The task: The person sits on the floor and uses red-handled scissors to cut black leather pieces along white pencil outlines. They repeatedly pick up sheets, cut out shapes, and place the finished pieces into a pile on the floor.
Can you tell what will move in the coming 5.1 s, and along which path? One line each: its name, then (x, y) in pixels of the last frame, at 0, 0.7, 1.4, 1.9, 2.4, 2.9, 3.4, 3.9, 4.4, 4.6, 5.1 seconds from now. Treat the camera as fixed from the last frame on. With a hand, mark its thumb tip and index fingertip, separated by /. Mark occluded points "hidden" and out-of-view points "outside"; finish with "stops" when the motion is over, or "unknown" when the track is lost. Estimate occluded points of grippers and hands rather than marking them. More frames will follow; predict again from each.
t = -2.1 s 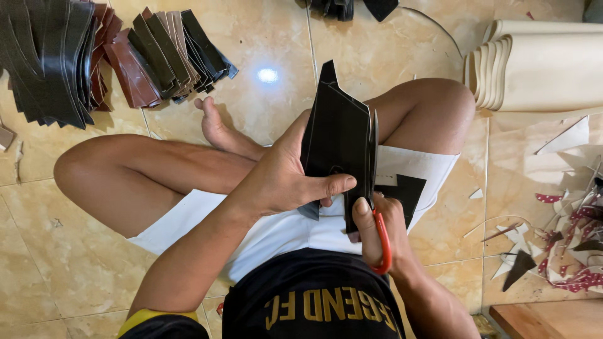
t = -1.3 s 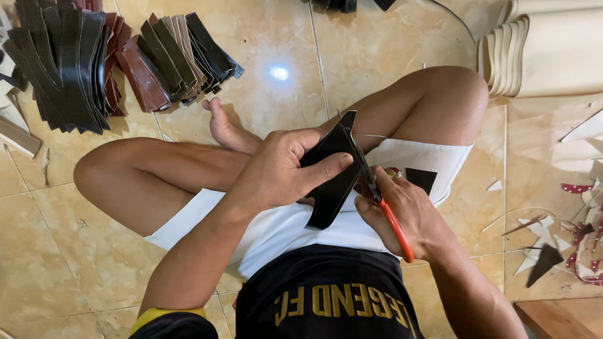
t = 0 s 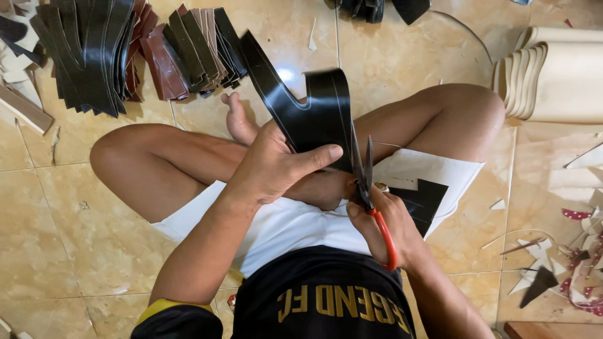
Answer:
red-handled scissors: (366, 196) (368, 200) (371, 181) (369, 185) (366, 188) (375, 179) (387, 160) (404, 176) (438, 170) (430, 169) (359, 194)
Y-shaped black leather piece: (313, 118) (332, 121) (344, 136) (344, 151) (336, 172) (351, 181) (360, 201) (359, 171) (332, 183) (276, 96) (331, 106)
thin leather strip with cream backing: hidden hidden hidden hidden hidden (379, 175) (379, 175) (392, 126) (366, 143) (287, 62) (287, 62)
left hand: (337, 152)/(338, 130) (342, 142)/(345, 108) (353, 157)/(330, 85) (344, 138)/(337, 83) (339, 136)/(330, 79) (359, 155)/(353, 99) (371, 167)/(372, 120) (360, 149)/(350, 97) (343, 194)/(341, 175) (285, 122)/(284, 106) (318, 129)/(314, 100)
right hand: (354, 209)/(353, 192) (356, 206)/(360, 223) (354, 197)/(359, 208) (356, 205)/(356, 203) (351, 209)/(353, 204) (349, 199)/(351, 185) (353, 189)/(360, 182) (388, 196)/(373, 176) (414, 184)/(406, 174) (421, 169)/(399, 185) (345, 204)/(347, 213)

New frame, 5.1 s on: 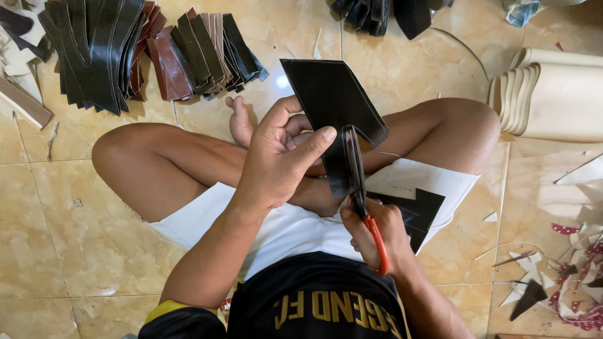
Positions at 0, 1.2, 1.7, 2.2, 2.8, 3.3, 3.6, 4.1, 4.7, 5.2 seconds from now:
red-handled scissors: (359, 200) (376, 208) (378, 207) (367, 204) (426, 233) (466, 231) (457, 225) (429, 250) (447, 223) (409, 219)
Y-shaped black leather piece: (339, 111) (347, 121) (338, 129) (20, 72) hidden hidden hidden hidden hidden hidden
pointed black leather offcut: (417, 211) (417, 211) (417, 211) (417, 211) (417, 211) (417, 211) (417, 211) (417, 211) (410, 211) (375, 131)
thin leather strip with cream backing: (293, 53) (293, 53) (293, 53) (293, 53) (293, 53) (361, 75) (413, 107) (479, 160) (564, 229) (564, 229)
left hand: (326, 133)/(323, 106) (335, 141)/(334, 110) (327, 147)/(329, 119) (39, 29)/(49, 29) (302, 79)/(331, 62) (326, 86)/(331, 79) (376, 162)/(384, 149) (551, 150)/(568, 138) (380, 222)/(380, 184) (374, 155)/(372, 114)
right hand: (345, 209)/(346, 218) (363, 216)/(380, 231) (369, 210)/(381, 223) (353, 207)/(363, 208) (407, 224)/(415, 228) (447, 223)/(445, 227) (437, 217)/(437, 224) (421, 234)/(427, 245) (425, 224)/(435, 216) (387, 223)/(381, 212)

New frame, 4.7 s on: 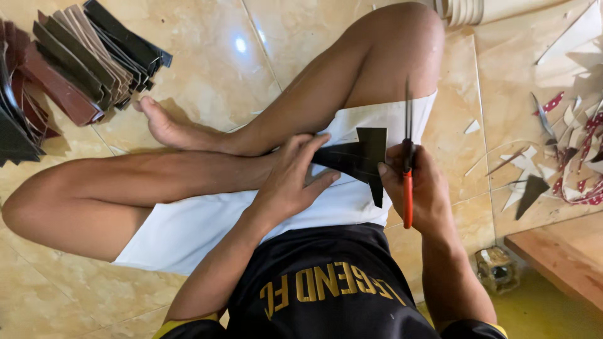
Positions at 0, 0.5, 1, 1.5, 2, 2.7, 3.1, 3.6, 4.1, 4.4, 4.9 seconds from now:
red-handled scissors: (408, 158) (356, 171) (317, 170) (325, 171) (330, 156) (336, 155) (345, 165) (343, 177) (350, 174) (349, 175) (367, 156)
pointed black leather offcut: (358, 160) (241, 95) (233, 95) (230, 93) (254, 111) (272, 139) (258, 160) (256, 173) (247, 199) (267, 183) (221, 123)
triangular leather scrap with cream backing: hidden hidden hidden (314, 106) (327, 125) (333, 123) stops
left hand: (335, 179)/(324, 137) (271, 119)/(254, 67) (275, 133)/(245, 58) (268, 123)/(234, 58) (282, 134)/(259, 73) (294, 147)/(283, 93) (276, 170)/(285, 125) (273, 173)/(289, 141) (270, 190)/(292, 160) (276, 171)/(278, 126) (222, 121)/(210, 86)
right hand: (384, 166)/(394, 153) (332, 183)/(328, 171) (294, 188)/(301, 166) (305, 180)/(316, 194) (304, 170)/(315, 177) (318, 172)/(327, 186) (332, 186)/(335, 183) (330, 196)/(331, 179) (342, 192)/(351, 187) (339, 195)/(344, 190) (352, 173)/(356, 184)

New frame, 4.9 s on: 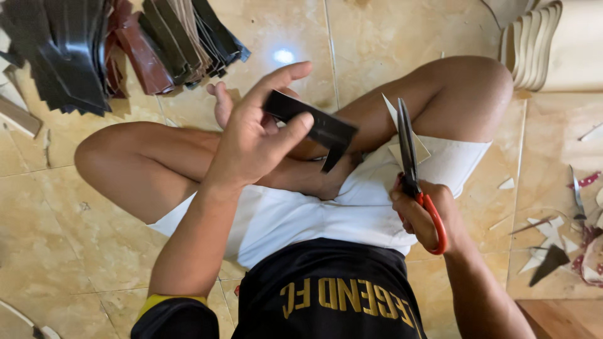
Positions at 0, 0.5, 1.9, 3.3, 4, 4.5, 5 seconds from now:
red-handled scissors: (412, 183) (365, 184) (380, 163) (388, 152) (546, 216) hidden hidden
pointed black leather offcut: (316, 122) (330, 79) (358, 132) hidden outside stops
triangular leather scrap with cream backing: (407, 146) (407, 146) (407, 146) (386, 121) hidden hidden hidden
left hand: (310, 121)/(306, 89) (335, 135)/(333, 102) (361, 148)/(360, 99) (349, 168)/(366, 151) (505, 189)/(535, 179) outside outside
right hand: (395, 196)/(395, 206) (350, 196)/(351, 186) (358, 173)/(365, 191) (376, 164)/(408, 133) (509, 158)/(523, 162) (598, 199)/(592, 209) (588, 226)/(566, 237)

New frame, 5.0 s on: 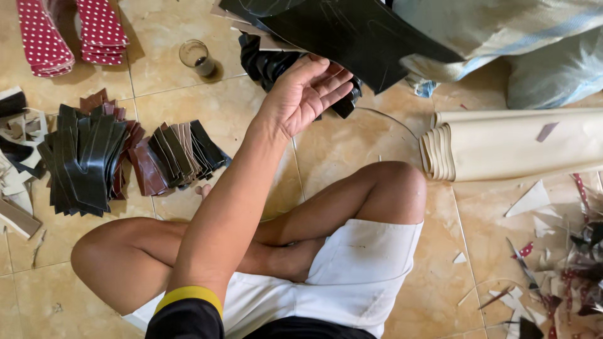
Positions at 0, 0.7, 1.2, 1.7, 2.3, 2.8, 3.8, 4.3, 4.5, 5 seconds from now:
red-handled scissors: hidden (424, 321) (413, 310) (411, 322) (411, 306) (400, 307) (393, 272) (402, 262) (441, 240) (379, 259)
large black leather sheet with white outlines: (353, 33) (407, 182) (398, 202) (396, 205) (397, 210) (393, 213) (387, 231) (378, 235) (363, 259) (312, 181)
left hand: (326, 61)/(330, 55) (388, 208)/(390, 190) (405, 255)/(399, 213) (397, 258)/(392, 220) (397, 262)/(400, 241) (388, 249)/(386, 226) (378, 253)/(370, 225) (366, 262)/(363, 228) (325, 287)/(346, 254) (326, 216)/(326, 205)
right hand: (559, 285)/(545, 297) (415, 336)/(409, 326) (402, 324)/(399, 312) (402, 337)/outside (398, 317)/(404, 333) (394, 326)/(396, 338) (383, 282)/(379, 290) (390, 271)/(385, 287) (404, 258)/(397, 260) (361, 265)/(357, 264)

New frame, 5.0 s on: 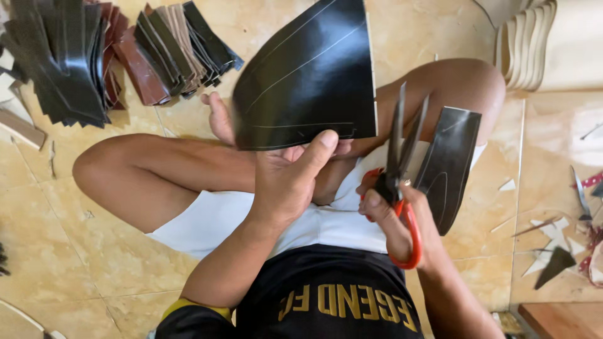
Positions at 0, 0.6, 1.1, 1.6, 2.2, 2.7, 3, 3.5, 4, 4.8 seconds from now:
red-handled scissors: (392, 184) (363, 184) (362, 187) (354, 189) (354, 182) (353, 187) (358, 173) (355, 182) (364, 172) (368, 221)
large black leather sheet with white outlines: (309, 85) (323, 56) (352, 67) (336, 50) (341, 64) (326, 68) (342, 75) (322, 82) (329, 101) (307, 203)
left hand: (330, 135)/(330, 120) (315, 120)/(293, 89) (322, 121)/(320, 86) (322, 126)/(310, 79) (323, 143)/(312, 84) (311, 117)/(288, 39) (329, 139)/(312, 76) (311, 118)/(296, 51) (297, 112)/(264, 60) (307, 204)/(347, 152)
right hand: (370, 191)/(364, 189) (342, 191)/(342, 206) (340, 195)/(342, 203) (333, 207)/(333, 199) (334, 200)/(338, 182) (337, 196)/(344, 211) (338, 188)/(345, 188) (340, 197)/(346, 210) (342, 194)/(344, 208) (373, 251)/(376, 253)

